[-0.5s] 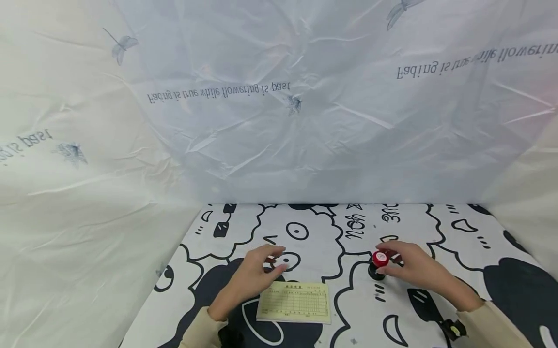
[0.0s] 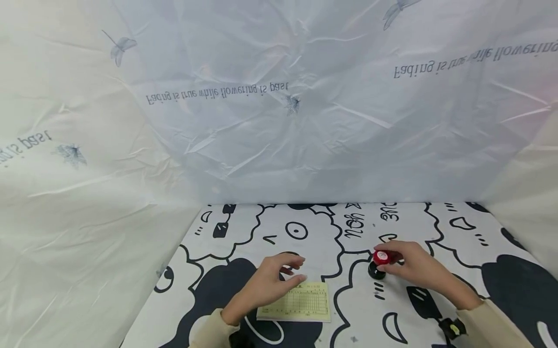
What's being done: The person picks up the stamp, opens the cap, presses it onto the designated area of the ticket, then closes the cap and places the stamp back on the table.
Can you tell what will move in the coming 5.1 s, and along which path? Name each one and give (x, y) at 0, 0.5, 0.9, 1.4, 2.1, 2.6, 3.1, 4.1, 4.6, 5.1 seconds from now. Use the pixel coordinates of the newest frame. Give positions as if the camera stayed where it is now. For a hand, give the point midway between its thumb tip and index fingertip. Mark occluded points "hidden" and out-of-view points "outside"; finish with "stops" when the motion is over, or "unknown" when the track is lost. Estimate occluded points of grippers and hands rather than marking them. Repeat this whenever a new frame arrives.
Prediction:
red and black stamp: (379, 261) (367, 264) (359, 270) (352, 271) (347, 267) (347, 269) (349, 271) (365, 253) (377, 231) (374, 223)
black stamp cap: (376, 275) (354, 271) (339, 272) (331, 270) (327, 266) (326, 267) (328, 270) (341, 285) (366, 312) (373, 316)
left hand: (308, 271) (318, 270) (329, 271) (335, 270) (335, 270) (334, 271) (336, 274) (351, 292) (379, 321) (388, 329)
right hand: (379, 263) (370, 267) (364, 275) (358, 276) (354, 271) (354, 272) (356, 274) (375, 254) (387, 233) (386, 225)

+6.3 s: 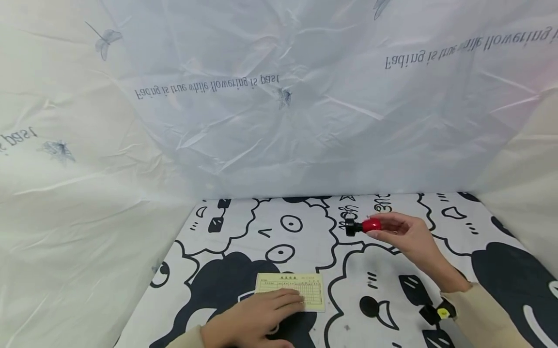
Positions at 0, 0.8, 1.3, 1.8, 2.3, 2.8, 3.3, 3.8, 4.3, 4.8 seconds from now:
red and black stamp: (364, 226) (356, 232) (351, 237) (337, 253) (325, 267) (316, 281) (313, 288) (313, 292) stops
left hand: (304, 330) (259, 330) stops
right hand: (374, 227) (365, 232) (359, 237) (343, 248) (325, 266) (312, 281) (308, 291) (308, 298) stops

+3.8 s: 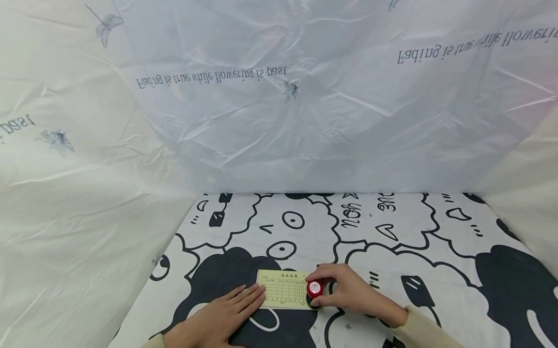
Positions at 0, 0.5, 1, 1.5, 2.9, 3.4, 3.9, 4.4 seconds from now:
red and black stamp: (315, 291) (314, 291) (314, 292) (315, 293) (323, 272) stops
yellow paper ticket: (290, 290) (290, 290) (290, 290) (290, 290) (290, 290) (292, 289) (291, 285) (286, 263)
right hand: (310, 297) (310, 297) (311, 299) (311, 302) (319, 276) (323, 274) stops

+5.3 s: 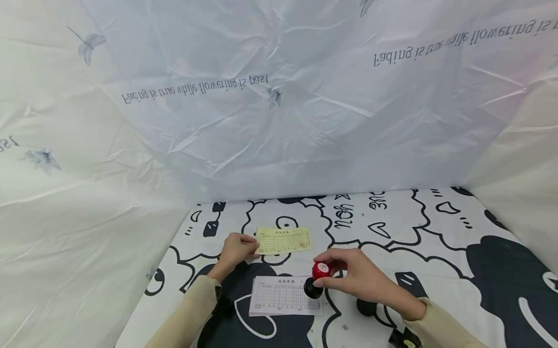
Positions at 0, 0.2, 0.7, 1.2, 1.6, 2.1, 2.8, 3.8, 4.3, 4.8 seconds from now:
red and black stamp: (318, 276) (318, 277) (317, 276) (316, 277) (314, 283) (312, 291) (310, 292) stops
left hand: (258, 247) (258, 245) (252, 247) (258, 288) (257, 325) (249, 336) (250, 336) stops
right hand: (315, 278) (315, 278) (313, 277) (313, 278) (310, 286) (308, 292) (305, 295) (305, 300) stops

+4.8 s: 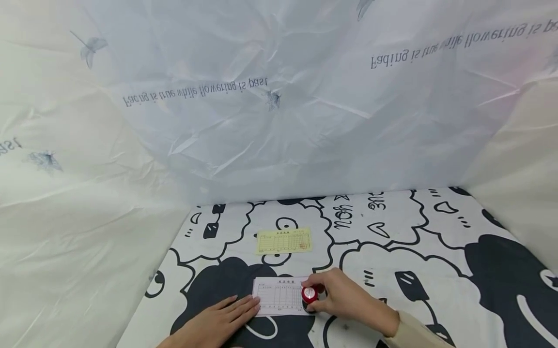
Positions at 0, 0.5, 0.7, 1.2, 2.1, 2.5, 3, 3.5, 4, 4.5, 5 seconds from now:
red and black stamp: (310, 296) (309, 293) (310, 288) (315, 280) (317, 276) (317, 276) (319, 277) (317, 278) (314, 279) (311, 286) (311, 289)
white paper ticket: (286, 296) (286, 296) (286, 296) (285, 295) (284, 293) (275, 269) (279, 247) (281, 242) stops
left hand: (255, 335) (258, 316) (253, 295) (258, 294) (255, 290) (248, 264) (254, 244) (256, 240) (256, 235) (264, 274) (265, 321)
right hand: (306, 302) (304, 298) (305, 292) (310, 282) (314, 277) (313, 276) (314, 277) (312, 279) (307, 276) (305, 291) (305, 297)

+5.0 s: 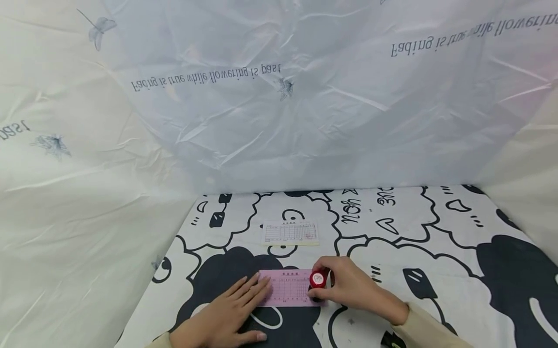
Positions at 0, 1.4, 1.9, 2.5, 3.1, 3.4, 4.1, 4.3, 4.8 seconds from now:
red and black stamp: (317, 283) (317, 288) (316, 288) (318, 289) (317, 288) (314, 285) (318, 275) (320, 271) (320, 271)
left hand: (270, 313) (264, 327) (264, 328) (265, 328) (265, 326) (267, 321) (261, 286) stops
right hand: (312, 291) (313, 296) (314, 299) (314, 299) (312, 297) (307, 291) (312, 279) (315, 275) (316, 275)

